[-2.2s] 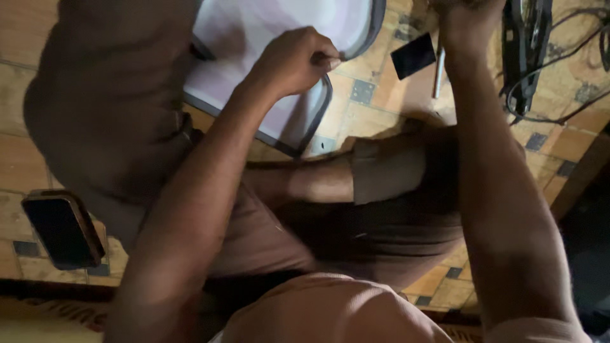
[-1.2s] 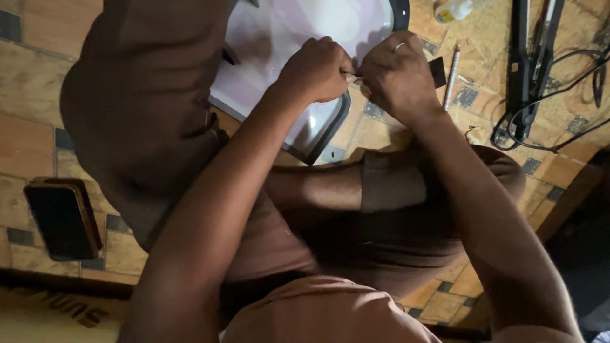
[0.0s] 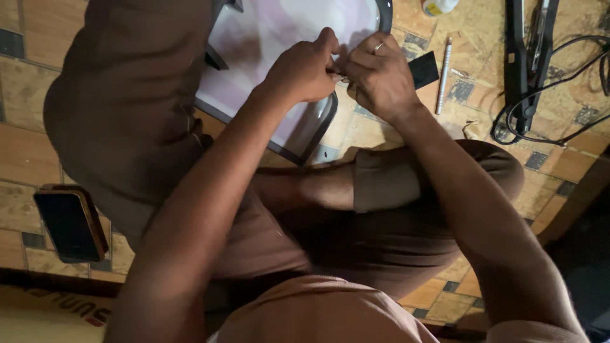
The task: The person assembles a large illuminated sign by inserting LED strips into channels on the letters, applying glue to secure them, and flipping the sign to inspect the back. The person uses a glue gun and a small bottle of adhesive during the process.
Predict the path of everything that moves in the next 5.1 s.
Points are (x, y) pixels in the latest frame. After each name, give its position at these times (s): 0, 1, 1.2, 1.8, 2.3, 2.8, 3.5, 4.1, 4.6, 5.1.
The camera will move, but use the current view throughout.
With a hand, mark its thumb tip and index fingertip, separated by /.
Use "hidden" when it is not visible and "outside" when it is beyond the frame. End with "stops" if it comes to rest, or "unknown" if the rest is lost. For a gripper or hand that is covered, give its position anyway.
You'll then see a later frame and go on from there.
small glue bottle with nozzle: (439, 6) (439, 6) (439, 6) (439, 6) (439, 6) (439, 6) (391, 111) (378, 107) (380, 107) (398, 116)
left hand: (332, 79)/(331, 47) (334, 79)/(329, 53) (331, 84)/(329, 52) (330, 83)/(329, 53) (329, 79)/(331, 49) (317, 26)/(314, 16) (360, 65)/(346, 56) (360, 67)/(343, 56) unknown
right hand: (352, 78)/(336, 63) (347, 80)/(340, 69) (348, 83)/(342, 71) (349, 81)/(345, 71) (350, 77)/(344, 61) (434, 30)/outside (391, 115)/(402, 97) (380, 114)/(392, 102) (380, 113)/(396, 108) (399, 114)/(410, 106)

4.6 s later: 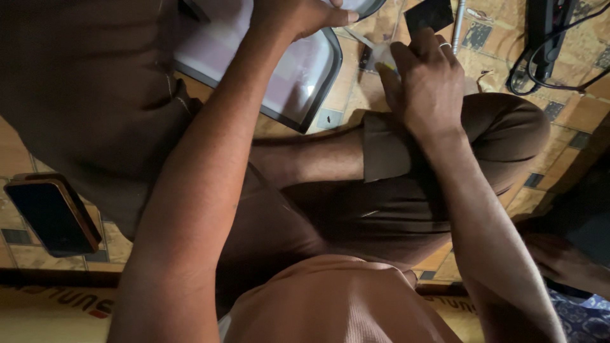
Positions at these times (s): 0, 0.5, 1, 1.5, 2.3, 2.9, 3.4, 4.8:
large ROOMS letter sign: (291, 71) (291, 71) outside outside outside outside outside outside
small glue bottle with nozzle: (384, 56) (406, 66) outside outside stops
right hand: (380, 69)/(397, 61) (401, 69)/(413, 58) outside outside (432, 56)/(428, 31) (389, 67)/(409, 28) (360, 17)/outside (350, 16)/outside

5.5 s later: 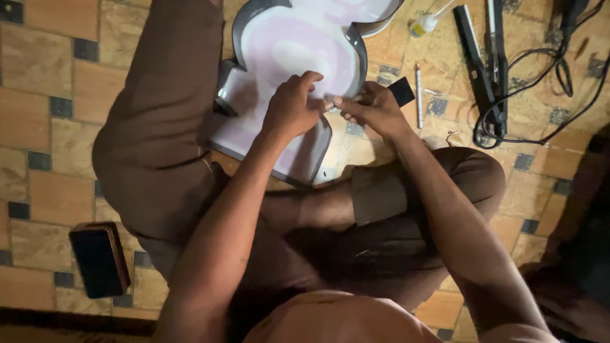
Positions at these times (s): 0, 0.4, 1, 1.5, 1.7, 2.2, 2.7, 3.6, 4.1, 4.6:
large ROOMS letter sign: (300, 43) (300, 43) (300, 43) (300, 43) (300, 43) (327, 7) outside outside outside (379, 51)
small glue bottle with nozzle: (423, 25) (423, 25) (471, 28) (540, 188) (530, 185) (538, 203) stops
left hand: (325, 106)/(319, 78) (327, 87)/(319, 63) (323, 77)/(315, 51) (305, 45)/(299, 17) (280, 34)/(274, 8) (286, 138)/(293, 128) (350, 111)/(353, 96) (283, 30)/(284, 23) (279, 37)/(254, 12) (292, 145)/(296, 133)
right hand: (338, 102)/(348, 98) (398, 68)/(409, 56) (441, 28)/(462, 18) (519, 168)/(540, 164) (510, 163)/(533, 161) (482, 170)/(514, 168) (393, 117)/(410, 98) (387, 81)/(393, 70) (385, 70)/(391, 62) (407, 72)/(400, 74)

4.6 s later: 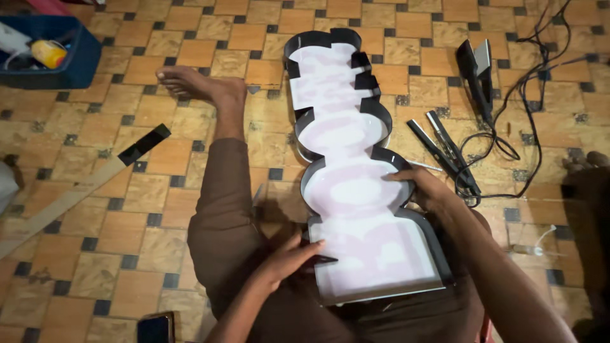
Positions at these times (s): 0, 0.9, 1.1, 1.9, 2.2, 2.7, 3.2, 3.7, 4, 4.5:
large ROOMS letter sign: (351, 162) (405, 95) (391, 81) (324, 81) (355, 76) (374, 93) (351, 73) (346, 80) (332, 82) (307, 89)
left hand: (315, 238)/(317, 231) (296, 99)/(307, 86) (301, 116)/(302, 99) (256, 150)/(252, 129) (316, 148)/(314, 136) (323, 169)/(317, 138) (291, 130)/(277, 99) (266, 140)/(264, 116) (255, 145)/(248, 115) (217, 138)/(216, 107)
right hand: (391, 174)/(388, 177) (481, 84)/(466, 61) (480, 49)/(465, 23) outside (431, 38)/(426, 5) (523, 109)/(497, 80) (543, 117)/(507, 90) (566, 114)/(530, 99) (569, 123)/(538, 109) (542, 142)/(524, 136)

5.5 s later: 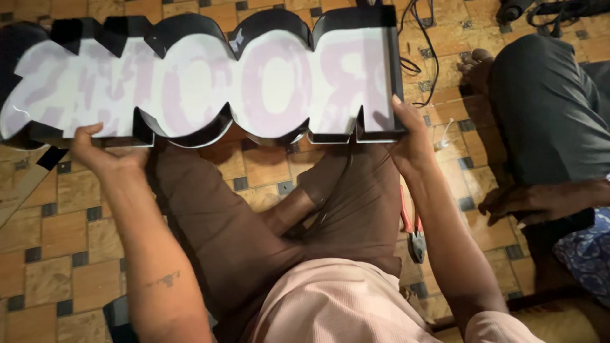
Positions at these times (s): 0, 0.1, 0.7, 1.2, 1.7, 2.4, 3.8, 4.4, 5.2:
large ROOMS letter sign: (200, 86) (199, 84) (175, 113) (209, 119) (237, 85) (285, 57) (284, 157) (291, 110) (303, 62)
left hand: (96, 124)/(99, 100) (92, 128)/(96, 106) (82, 157)/(75, 132) (121, 173)/(114, 153) (156, 155)/(143, 130) (214, 131)/(208, 108) (157, 116)/(153, 81) (194, 151)/(200, 122) (231, 76)/(202, 24)
right hand: (399, 100)/(394, 100) (397, 106)/(395, 106) (389, 137)/(381, 133) (390, 122)/(399, 139) (417, 91)/(426, 115) (444, 60)/(447, 57) (434, 173)/(416, 144) (410, 133)/(393, 81) (440, 53)/(406, 8)

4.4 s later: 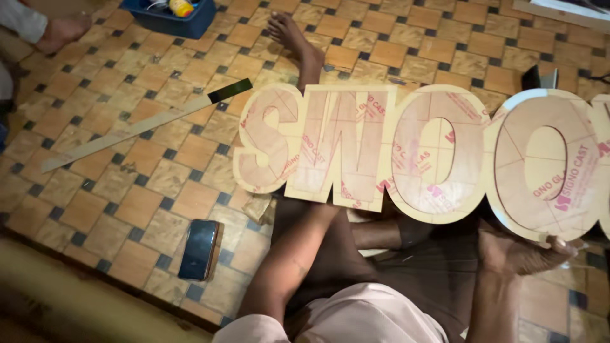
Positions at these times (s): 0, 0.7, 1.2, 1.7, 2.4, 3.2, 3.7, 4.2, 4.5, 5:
large ROOMS letter sign: (438, 157) (475, 125) (510, 102) (406, 31) outside (398, 37) (399, 54) (397, 69) (388, 101) (387, 134)
left hand: (336, 147)/(351, 127) (420, 108)/(421, 62) outside (382, 81)/(385, 58) (362, 44)/(358, 14) (368, 91)/(362, 61) (372, 107)/(366, 80) (362, 115)/(359, 86) (355, 131)/(358, 100) unknown
right hand: (558, 238)/(555, 182) outside unknown

